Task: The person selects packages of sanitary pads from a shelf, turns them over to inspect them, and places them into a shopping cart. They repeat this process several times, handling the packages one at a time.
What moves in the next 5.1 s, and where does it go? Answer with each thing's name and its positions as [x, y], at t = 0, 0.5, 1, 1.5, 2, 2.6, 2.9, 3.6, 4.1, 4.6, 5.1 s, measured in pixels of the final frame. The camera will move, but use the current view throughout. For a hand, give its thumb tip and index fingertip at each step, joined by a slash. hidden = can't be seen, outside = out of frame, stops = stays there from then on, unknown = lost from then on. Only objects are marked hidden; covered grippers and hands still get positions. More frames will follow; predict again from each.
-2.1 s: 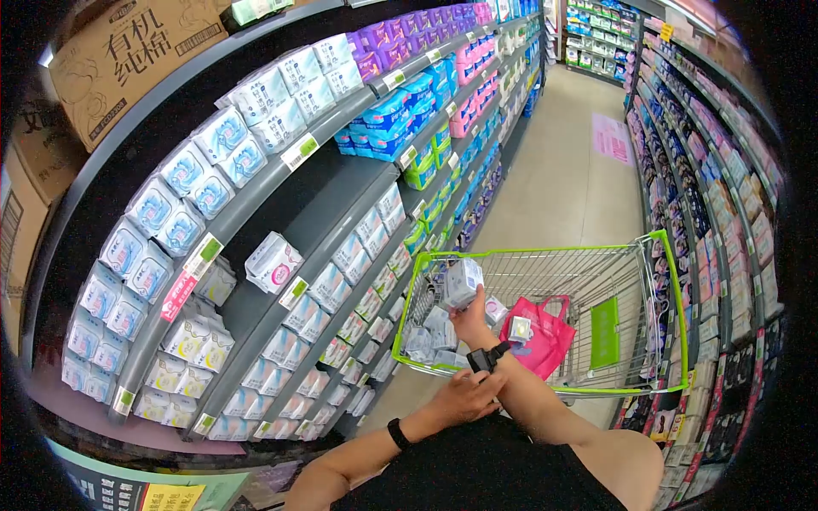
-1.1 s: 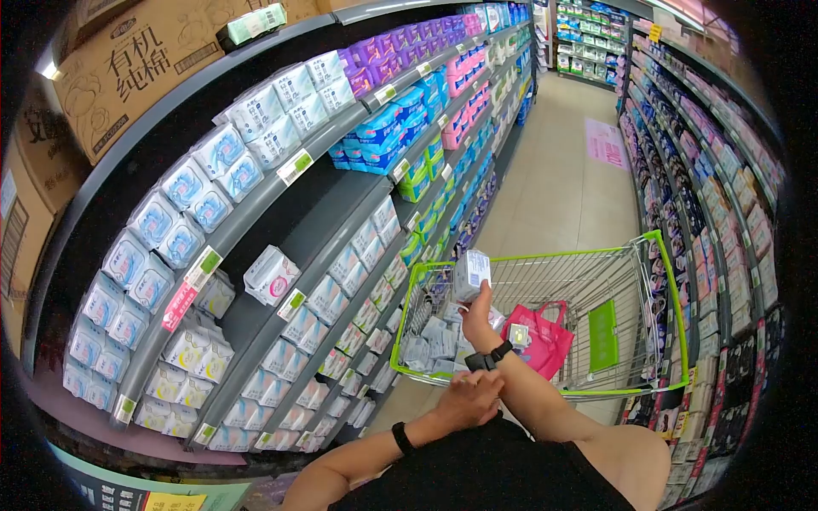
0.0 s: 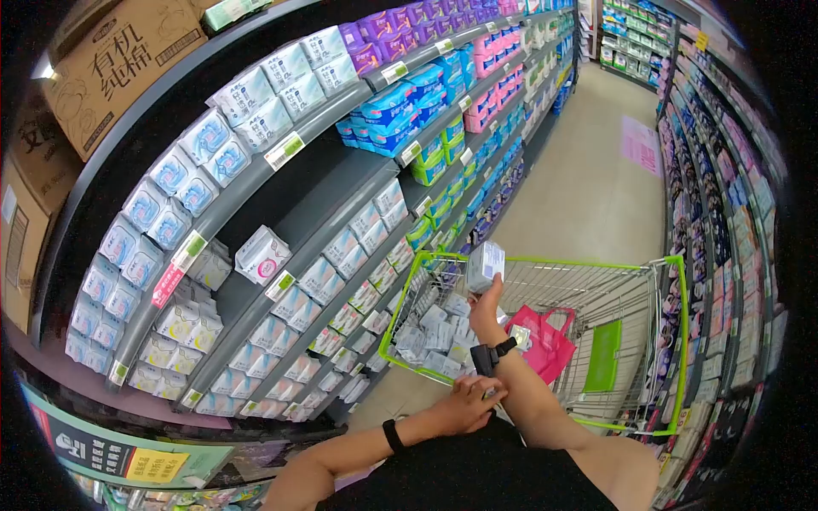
white sanitary pad pack: [484, 267] [464, 277] [494, 316] [526, 315] stops
white and yellow sanitary pad pack: hidden hidden hidden hidden hidden hidden [188, 295] [344, 426] [425, 405] [528, 402] [563, 395]
left hand: [486, 414]/[504, 391] [473, 411]/[485, 386] [400, 406]/[393, 401] [312, 419]/[312, 418] [287, 430]/[287, 427] [291, 426]/[290, 423] [304, 431]/[302, 429] [336, 423]/[313, 404] [437, 431]/[417, 397] [521, 449]/[503, 406] [540, 421]/[541, 383]
right hand: [496, 274]/[485, 274] [465, 282]/[455, 283] [445, 321]/[443, 333] [210, 328]/[199, 316] [199, 273]/[190, 263] [199, 276]/[199, 265] [195, 305]/[187, 276] [341, 398]/[345, 397] [463, 411]/[451, 384] [550, 400]/[549, 384] [579, 418]/[593, 396]

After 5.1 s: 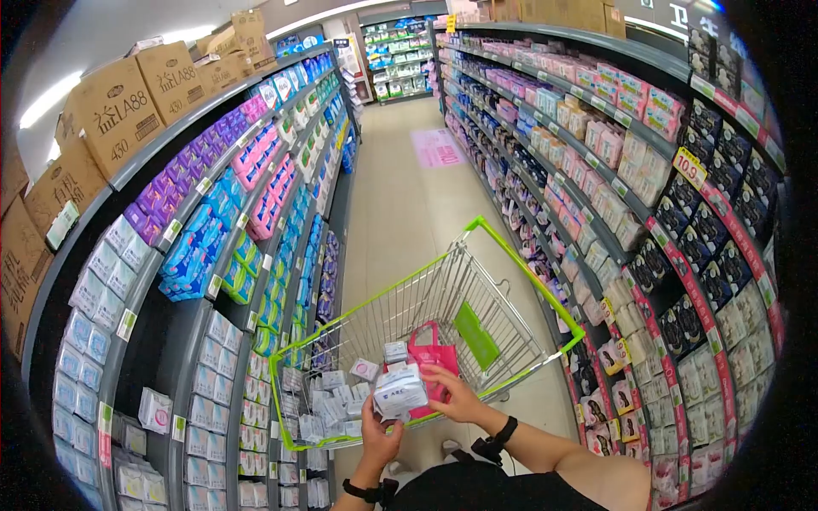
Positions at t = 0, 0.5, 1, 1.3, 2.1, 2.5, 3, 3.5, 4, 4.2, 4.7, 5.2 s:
white and yellow sanitary pad pack: [400, 392] [392, 412] [336, 429] [320, 444] [332, 414] [344, 414] [361, 423] [379, 436] [348, 372] stops
left hand: [403, 421]/[379, 395] [363, 451]/[351, 436] [285, 460]/[261, 445] [283, 467]/[272, 454] [279, 419]/[276, 417] [303, 405]/[301, 404] [318, 405]/[319, 400] [334, 423]/[339, 420] [301, 451]/[306, 452] [318, 493]/[321, 492] outside outside
right hand: [429, 400]/[424, 378] [381, 401]/[379, 400] [307, 436]/[308, 440] [274, 467]/[278, 452] [305, 385]/[301, 391] [325, 373]/[315, 372] [337, 371]/[341, 384] [360, 412]/[365, 418] [322, 392]/[328, 400] [276, 418]/[279, 419] [150, 470]/[140, 462] [142, 448]/[127, 434]

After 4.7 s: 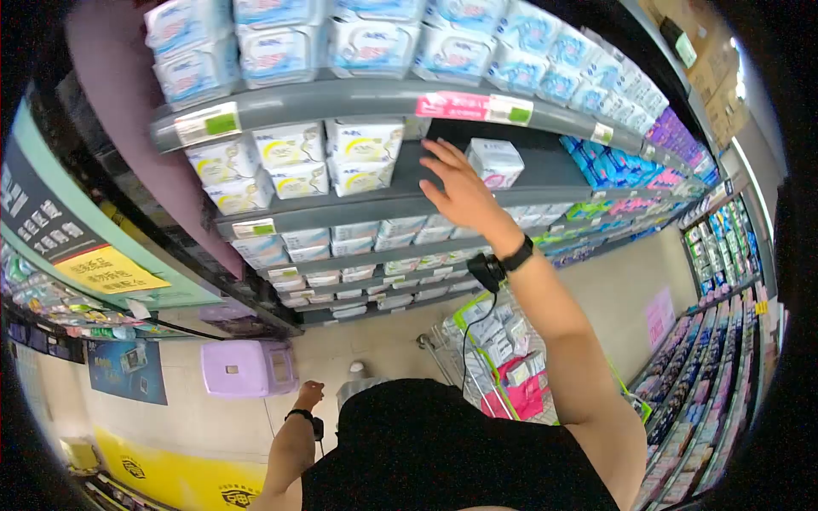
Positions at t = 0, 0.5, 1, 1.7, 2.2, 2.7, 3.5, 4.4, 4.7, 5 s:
white and yellow sanitary pad pack: [415, 128] [426, 140] [442, 159] [486, 369] [548, 342] [562, 351] [548, 374] [540, 357] [539, 353] [524, 357]
left hand: [324, 386]/[323, 387] [326, 379]/[325, 380] [323, 369]/[324, 367] [488, 376]/[513, 342] [551, 361]/[555, 328] [560, 368]/[565, 331] [556, 378]/[557, 360] [529, 337]/[521, 349] [517, 340]/[505, 359] [483, 353]/[477, 361]
right hand: [427, 185]/[427, 162] [410, 141]/[415, 112] [443, 180]/[459, 131] [488, 347]/[475, 347] [576, 374]/[574, 332] [562, 371]/[566, 351] [548, 375]/[552, 365] [555, 372]/[564, 352] [543, 371]/[545, 352] [528, 353]/[515, 363]

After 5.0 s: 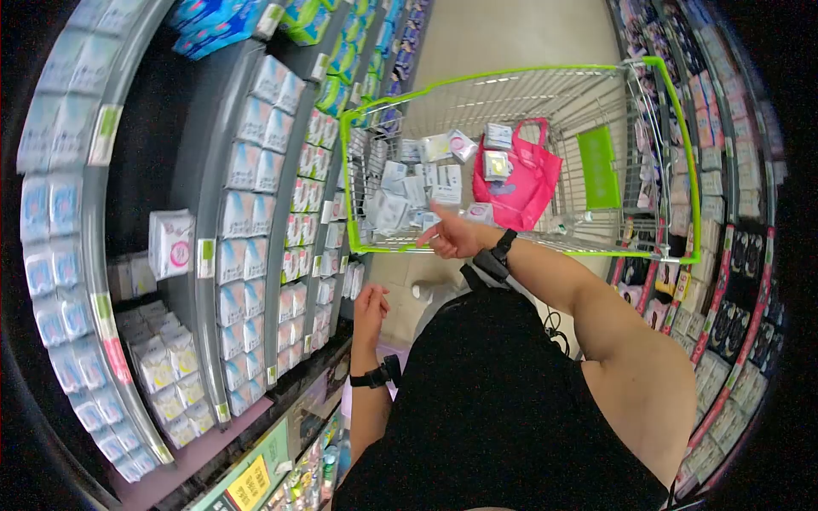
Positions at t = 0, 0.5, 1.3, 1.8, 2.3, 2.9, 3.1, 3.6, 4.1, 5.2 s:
white and yellow sanitary pad pack: hidden hidden hidden hidden [151, 295] [155, 310] [137, 345] [325, 350] [328, 320] [448, 231]
left hand: [378, 287]/[387, 294] [337, 336]/[340, 335] [305, 386]/[308, 385] [309, 393]/[312, 390] [310, 373]/[313, 370] [333, 375]/[335, 373] [335, 359]/[335, 357] [330, 352]/[296, 338] [352, 330]/[309, 314] [435, 249]/[410, 240]
right hand: [429, 210]/[423, 244] [327, 299]/[335, 306] [139, 307]/[128, 298] [139, 300]/[127, 289] [146, 298]/[134, 283] [151, 315]/[133, 296] [150, 355]/[122, 321] [308, 348]/[324, 333] [336, 314]/[330, 300] [475, 231]/[460, 188]

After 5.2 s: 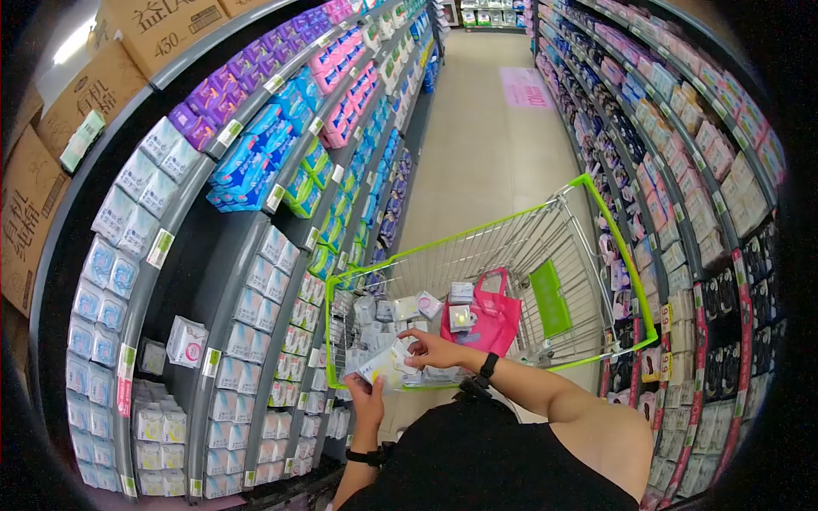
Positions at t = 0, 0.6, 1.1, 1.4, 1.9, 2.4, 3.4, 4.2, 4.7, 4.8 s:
white and yellow sanitary pad pack: [389, 365] [415, 368] [388, 369] [388, 374] [402, 372] [395, 386] [399, 369] [346, 356] hidden hidden
left hand: [380, 378]/[362, 372] [402, 385]/[387, 373] [387, 389]/[360, 373] [379, 391]/[365, 380] [374, 392]/[370, 390] [372, 395]/[365, 383] [397, 385]/[386, 374] [320, 426]/[319, 423] [281, 458]/[282, 457] [271, 467]/[272, 466]
right hand: [405, 363]/[398, 334] [426, 341]/[430, 361] [412, 357]/[399, 348] [411, 369]/[399, 353] [410, 358]/[397, 356] [412, 376]/[418, 382] [417, 364]/[407, 353] [375, 333]/[362, 354] [238, 424]/[237, 421] [202, 420]/[195, 416]

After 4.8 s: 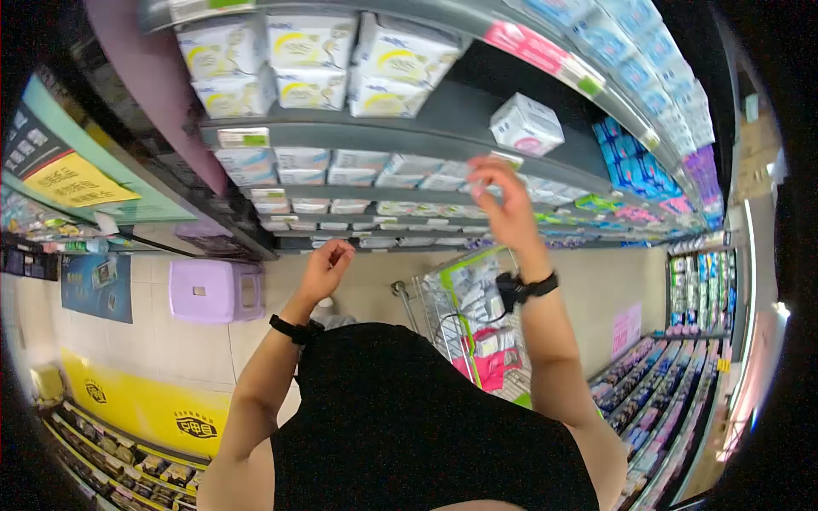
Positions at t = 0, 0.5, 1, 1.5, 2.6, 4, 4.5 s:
white and yellow sanitary pad pack: hidden hidden hidden [490, 122] [530, 398] [552, 386] [548, 384]
left hand: [350, 257]/[351, 256] [300, 257]/[293, 244] [316, 271]/[311, 256] [393, 309]/[390, 295] [530, 399]/[555, 382] [542, 389]/[558, 373] [537, 385]/[552, 369]
right hand: [475, 190]/[475, 176] [460, 56]/[467, 36] [448, 59]/[455, 34] [486, 142]/[521, 114] [543, 379]/[534, 374] [545, 401]/[565, 378] [542, 401]/[562, 376]

